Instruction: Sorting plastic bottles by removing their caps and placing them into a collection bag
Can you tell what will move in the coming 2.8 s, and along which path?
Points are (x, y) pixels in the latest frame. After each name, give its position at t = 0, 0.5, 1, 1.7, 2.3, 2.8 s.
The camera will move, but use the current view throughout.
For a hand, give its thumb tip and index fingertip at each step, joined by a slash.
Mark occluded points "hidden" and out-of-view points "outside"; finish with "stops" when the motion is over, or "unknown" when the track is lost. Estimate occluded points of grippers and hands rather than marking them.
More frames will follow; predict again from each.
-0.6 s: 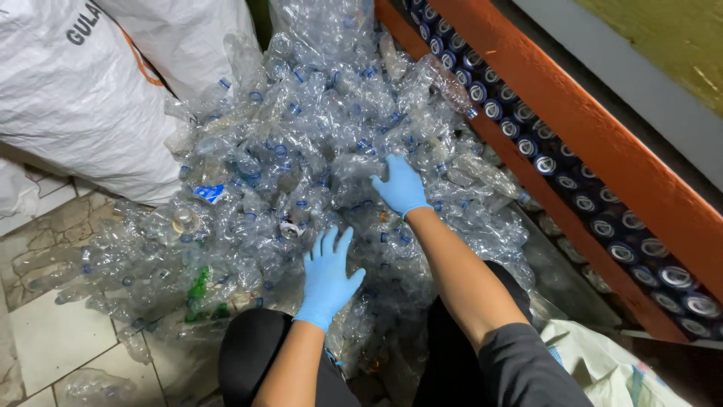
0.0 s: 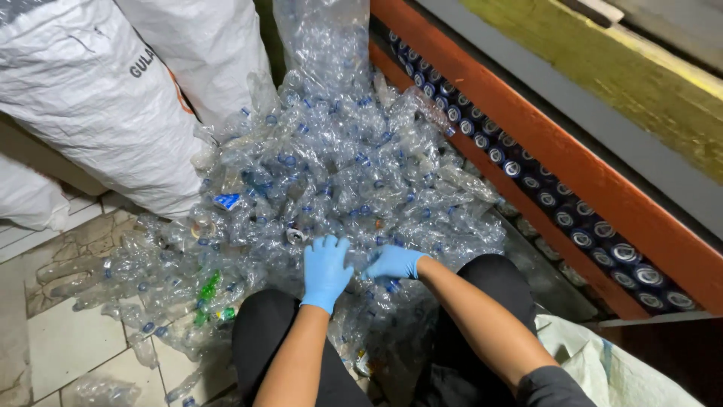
clear plastic bottle with blue cap: (364, 263) (360, 284) (377, 306) (370, 310) (356, 288) (364, 324)
left hand: (350, 268)/(346, 248) (372, 310)/(363, 299) (393, 332)/(393, 319) (367, 302)/(379, 306) (365, 298)/(348, 272) (360, 317)/(379, 337)
right hand: (370, 277)/(371, 274) (368, 267)/(358, 261) (366, 290)/(353, 273) (383, 269)/(357, 256) (358, 274)/(368, 265) (386, 315)/(359, 276)

